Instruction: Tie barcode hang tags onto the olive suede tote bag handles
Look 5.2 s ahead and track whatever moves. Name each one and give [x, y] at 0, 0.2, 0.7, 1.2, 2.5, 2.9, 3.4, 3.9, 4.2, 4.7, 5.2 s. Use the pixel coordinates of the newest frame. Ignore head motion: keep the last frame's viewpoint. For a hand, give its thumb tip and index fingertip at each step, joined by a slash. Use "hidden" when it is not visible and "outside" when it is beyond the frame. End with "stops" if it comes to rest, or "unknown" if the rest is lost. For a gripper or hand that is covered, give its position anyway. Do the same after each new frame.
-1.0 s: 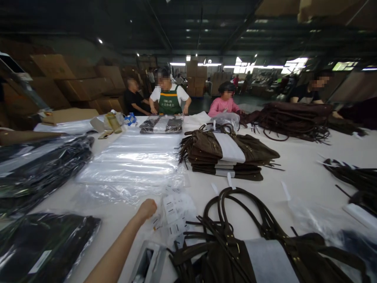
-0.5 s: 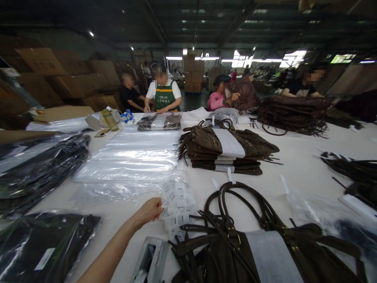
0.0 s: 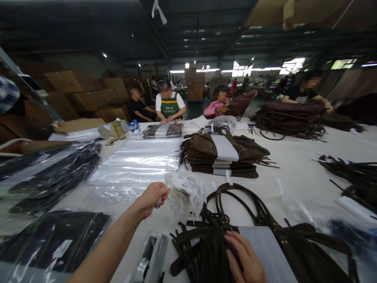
bundle of barcode hang tags: [184, 193] [185, 197] [188, 208] [189, 205] [183, 204] [181, 212] stops
long grey-white hang tag: hidden hidden hidden hidden [298, 280] outside outside outside outside [267, 276] [258, 260]
left hand: [171, 190]/[165, 192] [174, 193]/[168, 197] [177, 206]/[171, 208] [180, 203]/[173, 208] [173, 213]/[173, 209] [228, 238]/[237, 228] [237, 271]/[237, 281] [222, 225]/[225, 222] [223, 225]/[227, 220] [219, 221]/[220, 225] [230, 223]/[230, 226]
right hand: [230, 259]/[225, 242] [218, 212]/[215, 198] [210, 214]/[199, 198] [207, 212]/[205, 211] [263, 228]/[263, 237] [282, 256]/[281, 266] [280, 255]/[277, 261] [274, 244]/[276, 254] [270, 242]/[270, 248] [250, 240]/[251, 240] [250, 240]/[248, 239]

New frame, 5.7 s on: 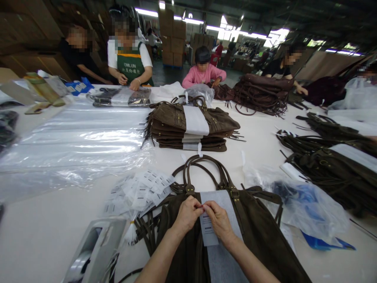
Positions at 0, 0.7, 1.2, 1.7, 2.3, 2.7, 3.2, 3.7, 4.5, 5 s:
long grey-white hang tag: [209, 230] [206, 226] [205, 225] [205, 225] [205, 225] [205, 225] [204, 226] [202, 225] [198, 232] [198, 232]
small white barcode tag: hidden hidden hidden hidden hidden hidden hidden hidden [302, 250] [290, 240]
left hand: [201, 210]/[202, 211] [195, 210]/[199, 207] stops
right hand: [205, 205]/[203, 209] [204, 207]/[202, 207] [204, 205]/[202, 206] [202, 204]/[201, 205] [200, 205]/[201, 207] [199, 205]/[200, 208] [199, 206]/[199, 209] [201, 207]/[197, 207] [322, 273]/[314, 265] [293, 247]/[296, 237]

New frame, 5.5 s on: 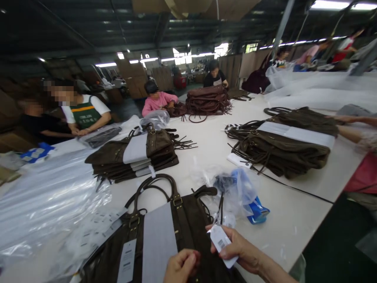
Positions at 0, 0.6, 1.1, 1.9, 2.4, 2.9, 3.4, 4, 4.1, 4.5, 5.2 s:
small white barcode tag: [223, 244] [198, 262] [189, 270] [163, 266] [143, 252] [159, 226] [158, 228] [158, 231] [157, 231] [151, 232] [146, 242]
left hand: [196, 252]/[200, 257] [186, 252]/[187, 238] [160, 246]/[166, 240] [146, 261]/[147, 256] [122, 246]/[124, 244] [131, 223]/[128, 224] [128, 227]/[126, 224] [125, 228]/[128, 221] [125, 228]/[128, 221] [124, 228]/[130, 219] [122, 228]/[124, 225]
right hand: [223, 258]/[208, 228] [198, 279]/[185, 259] outside/[179, 271] [161, 274]/[157, 242] [128, 243]/[135, 249] [137, 221]/[139, 227] [133, 230]/[134, 235] [133, 227]/[134, 233] [132, 226]/[132, 232] [127, 224]/[126, 230] [129, 223]/[128, 228]

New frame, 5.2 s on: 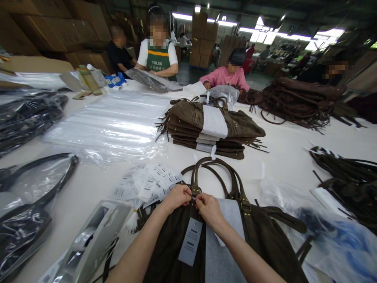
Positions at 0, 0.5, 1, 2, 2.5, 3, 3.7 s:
small white barcode tag: [219, 237] [208, 229] [208, 229] [208, 224] [201, 221] [193, 214] [184, 212]
left hand: [190, 199]/[192, 197] [183, 193]/[186, 194] [184, 197]/[188, 193] [185, 189]/[185, 191] [187, 201]/[185, 202] [188, 223]/[187, 224] [189, 224]/[190, 219]
right hand: [199, 199]/[195, 202] [198, 206]/[193, 203] [199, 206]/[195, 202] [199, 210]/[200, 204] [197, 213]/[198, 209] [192, 213]/[197, 212] [189, 209]/[190, 214]

